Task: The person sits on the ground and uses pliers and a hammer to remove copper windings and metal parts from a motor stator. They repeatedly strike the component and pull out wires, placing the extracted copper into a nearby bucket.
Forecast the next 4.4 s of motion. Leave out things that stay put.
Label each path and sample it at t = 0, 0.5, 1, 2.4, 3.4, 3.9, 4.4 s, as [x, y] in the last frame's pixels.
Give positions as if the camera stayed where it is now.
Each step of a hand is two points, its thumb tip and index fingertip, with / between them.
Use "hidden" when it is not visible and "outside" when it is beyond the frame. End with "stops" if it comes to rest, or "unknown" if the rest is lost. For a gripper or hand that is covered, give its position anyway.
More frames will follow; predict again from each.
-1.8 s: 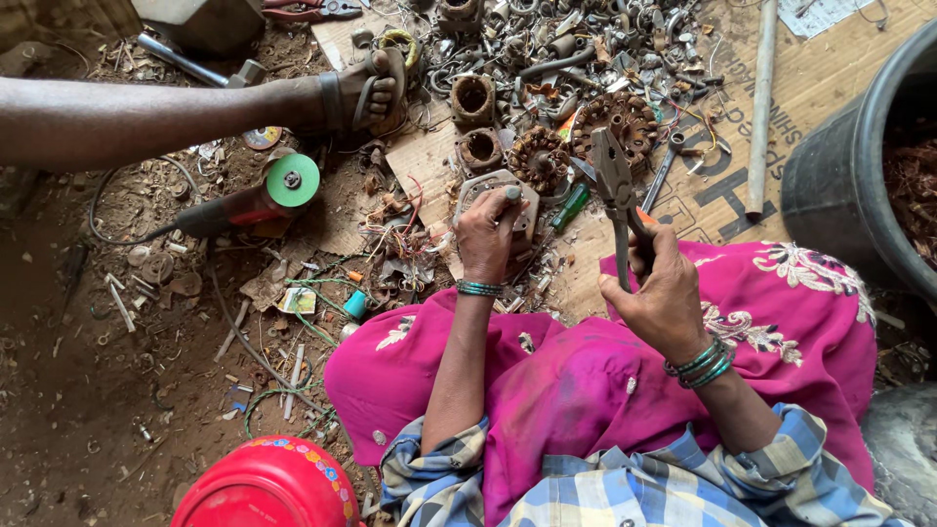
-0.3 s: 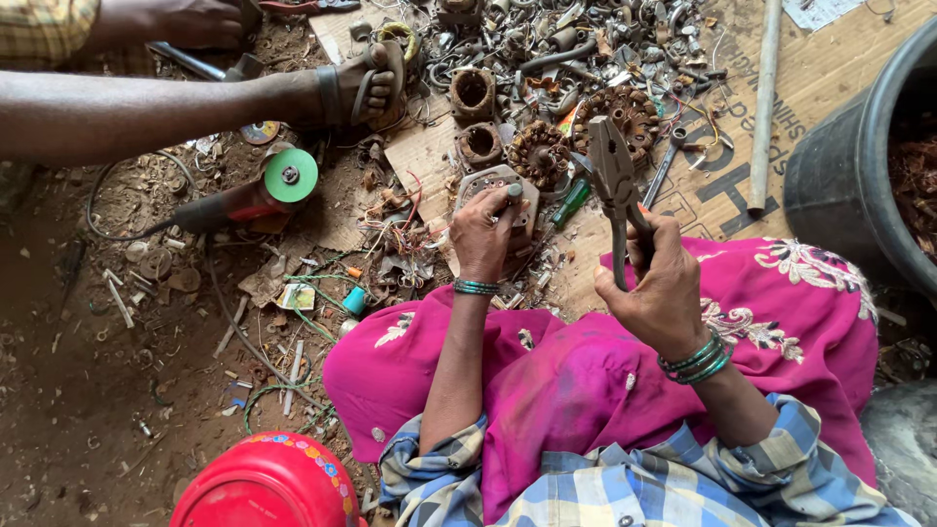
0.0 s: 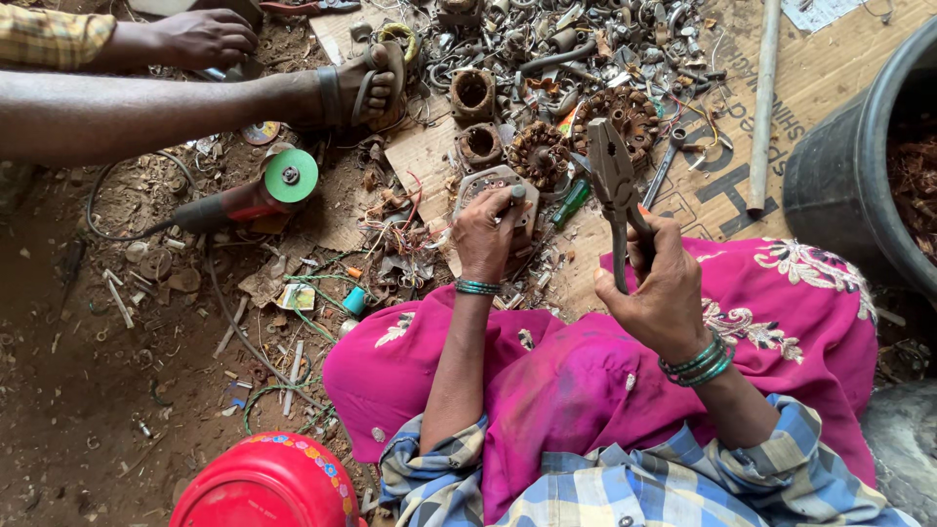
large steel pliers: [618, 195] [558, 213] [793, 281] [682, 224] [546, 217] [595, 201] [619, 212]
dark green-handled screwdriver: [515, 196] [510, 213] [519, 197] [513, 199] [506, 216] [497, 193] [506, 197]
left hand: [523, 201]/[519, 186] [532, 210]/[524, 197] [528, 201]/[520, 186] [523, 207]/[515, 192] [521, 214]/[516, 201] [501, 204]/[497, 193] [509, 209]/[506, 199]
right hand: [600, 268]/[635, 227] [580, 274]/[604, 228] [653, 293]/[717, 263] [612, 283]/[660, 250] [567, 282]/[592, 242] [577, 280]/[614, 238] [587, 291]/[626, 242]

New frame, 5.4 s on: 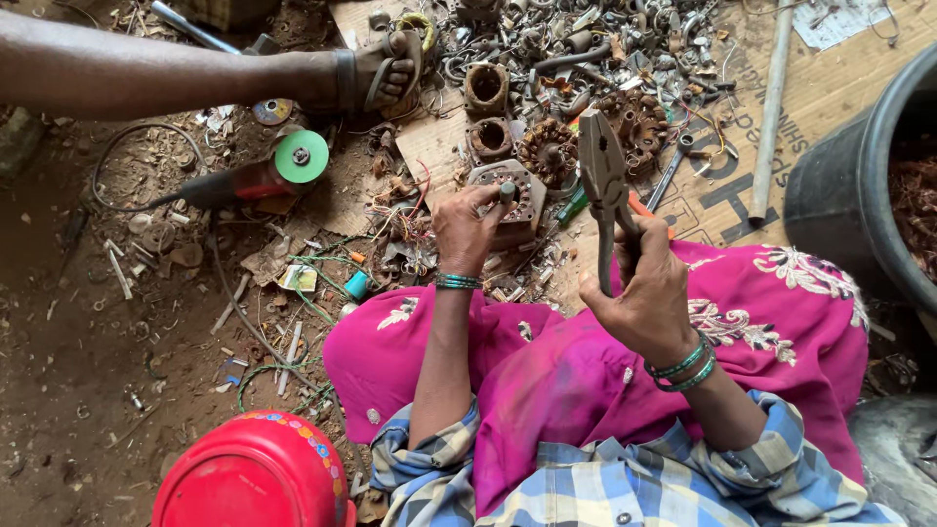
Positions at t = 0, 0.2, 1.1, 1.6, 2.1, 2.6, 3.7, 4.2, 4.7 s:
large steel pliers: [608, 195] [605, 198] [773, 248] [845, 341] [862, 316] [613, 180] [547, 219] [550, 213] [634, 177]
dark green-handled screwdriver: [505, 193] [506, 192] [518, 195] [521, 200] [522, 196] [506, 191] [498, 212] [499, 200] [497, 187]
right hand: [586, 275]/[626, 232] [584, 275]/[621, 234] [592, 285]/[614, 274] [589, 281]/[617, 231] [607, 273]/[644, 221] [595, 259]/[635, 221] [567, 277]/[588, 232] [568, 275]/[588, 234] [603, 256]/[640, 226]

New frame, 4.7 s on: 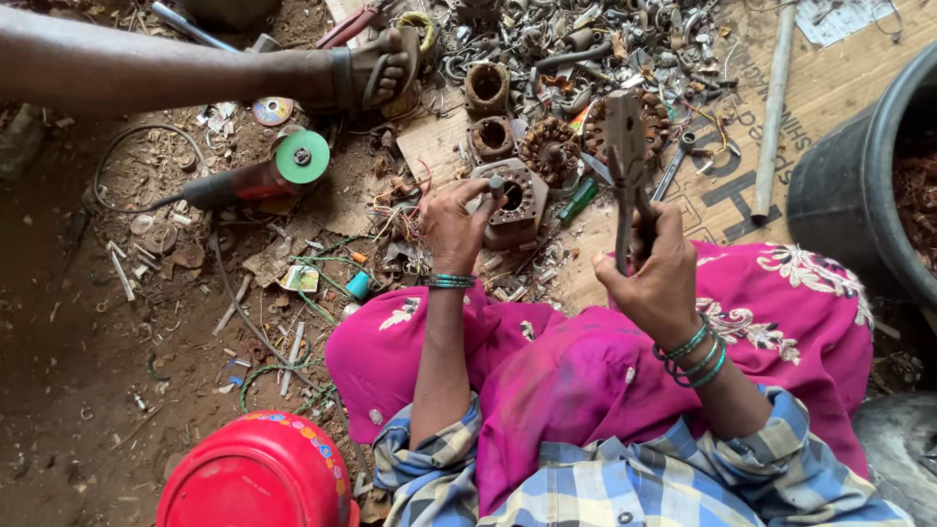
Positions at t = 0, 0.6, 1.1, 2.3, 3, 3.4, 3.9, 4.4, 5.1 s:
large steel pliers: [630, 176] [816, 270] [611, 170] [593, 172] [765, 139] [505, 193] [613, 185] [585, 226] [588, 236]
dark green-handled screwdriver: [495, 187] [504, 194] [498, 200] [477, 180] [477, 181] [463, 200] [427, 181] [475, 186] [514, 180]
left hand: [500, 198]/[491, 187] [506, 204]/[498, 193] [497, 212]/[491, 192] [481, 191]/[471, 177] [482, 193]/[472, 178] [472, 191]/[465, 171] [453, 172]/[445, 172] [500, 192]/[468, 192] [503, 189]/[503, 184]
right hand: [599, 255]/[636, 224] [644, 278]/[696, 247] [589, 262]/[633, 210] [574, 256]/[610, 218] [616, 223]/[678, 176] [531, 246]/[548, 199] [598, 254]/[627, 220] [594, 282]/[613, 263] [596, 286]/[614, 268]

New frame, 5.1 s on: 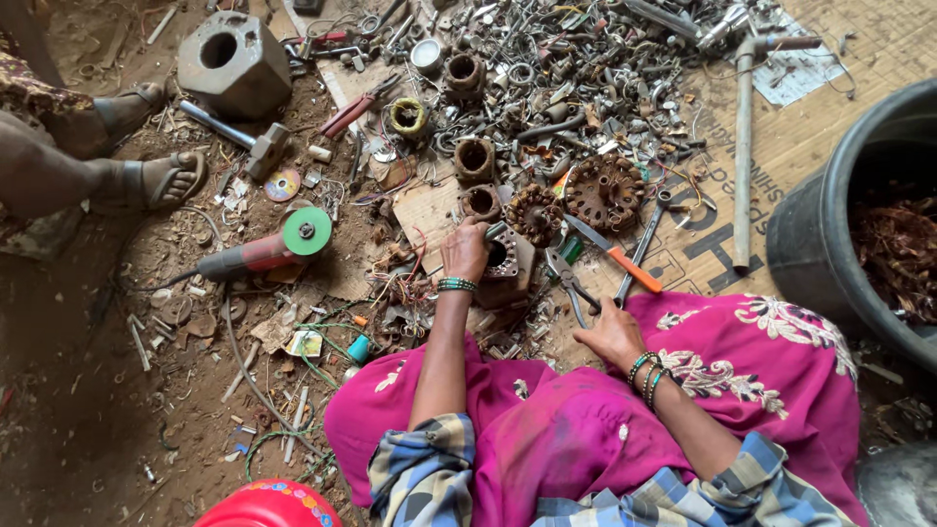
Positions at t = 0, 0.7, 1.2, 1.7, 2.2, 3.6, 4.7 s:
large steel pliers: [568, 281] [568, 279] [567, 283] [568, 280] [565, 282] [565, 285] [641, 312]
dark green-handled screwdriver: [493, 231] [465, 231] [479, 225] [474, 239] [479, 249] [476, 225] [532, 249]
left hand: [483, 240]/[484, 235] [479, 241]/[459, 242] [485, 234]/[476, 213] [481, 255]/[460, 253] [487, 261]/[464, 263] [494, 233]/[483, 221] [534, 256]/[530, 245]
right hand: [579, 331]/[596, 311] [581, 330]/[596, 310] [577, 332]/[596, 312] [578, 331]/[598, 309] [577, 333]/[599, 312] [578, 335]/[596, 314] [591, 317]/[627, 293]

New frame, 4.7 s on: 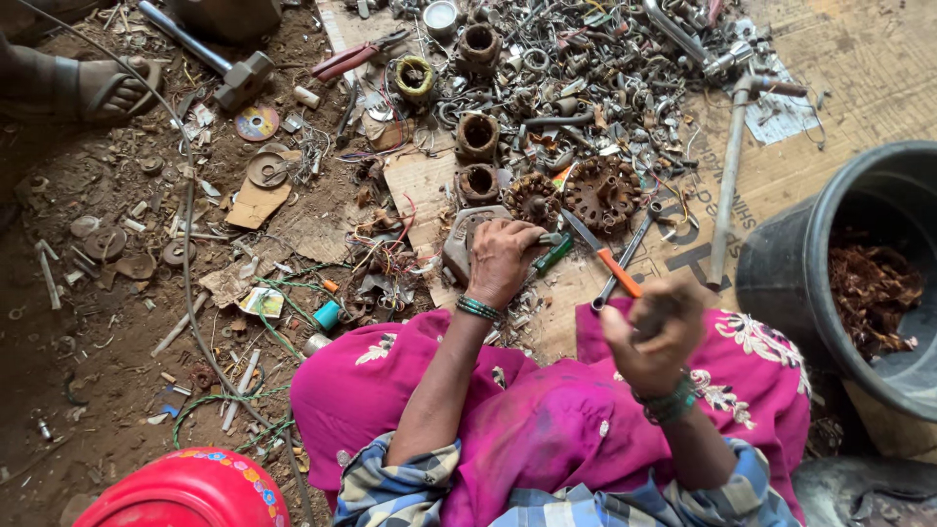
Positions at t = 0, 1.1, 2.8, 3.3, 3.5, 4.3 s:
large steel pliers: [659, 310] [651, 234] [570, 246] [625, 231] [619, 233] [559, 254]
dark green-handled screwdriver: [548, 239] [528, 220] [533, 239] [522, 224] [522, 225] [517, 243]
left hand: [548, 246]/[545, 234] [537, 235]/[531, 222] [538, 252]/[536, 242] [519, 240]/[517, 226] [520, 239]/[519, 226] [523, 250]/[524, 237]
right hand: [608, 310]/[647, 291] [610, 296]/[647, 278] [582, 316]/[606, 282] [595, 301]/[632, 281] [593, 303]/[629, 281] [571, 314]/[595, 271]

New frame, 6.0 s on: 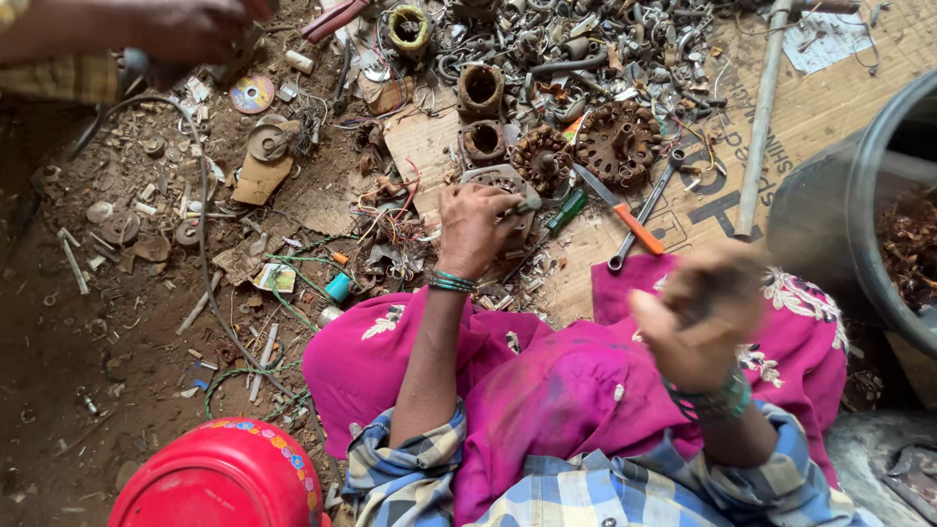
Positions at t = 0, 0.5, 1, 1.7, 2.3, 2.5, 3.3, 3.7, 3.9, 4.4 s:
large steel pliers: [710, 288] [627, 190] [580, 216] [574, 267] [561, 281] [558, 282] [565, 304] [565, 304] hidden hidden
dark green-handled screwdriver: [527, 205] [517, 196] [488, 176] [468, 217] [453, 248] stops
square motor stator: [501, 196] [501, 196] [501, 196] [501, 196] [536, 232] [528, 233] [575, 277] [587, 284] [610, 286] [592, 282]
left hand: [523, 218]/[519, 205] [521, 217]/[521, 194] [502, 196]/[501, 171] [445, 241]/[443, 235] [522, 254]/[514, 178] [526, 240]/[503, 184] [540, 231]/[550, 235] [572, 262]/[540, 234] [582, 314]/[552, 222] [576, 303]/[549, 232]
right hand: [626, 289]/[669, 257] [600, 296]/[634, 254] [572, 292]/[599, 251] [572, 315]/[602, 290] [561, 326]/[589, 303] [562, 323]/[587, 304] [585, 264]/[573, 250] [579, 274]/[572, 249] [589, 266]/[575, 251] [583, 258]/[565, 251]

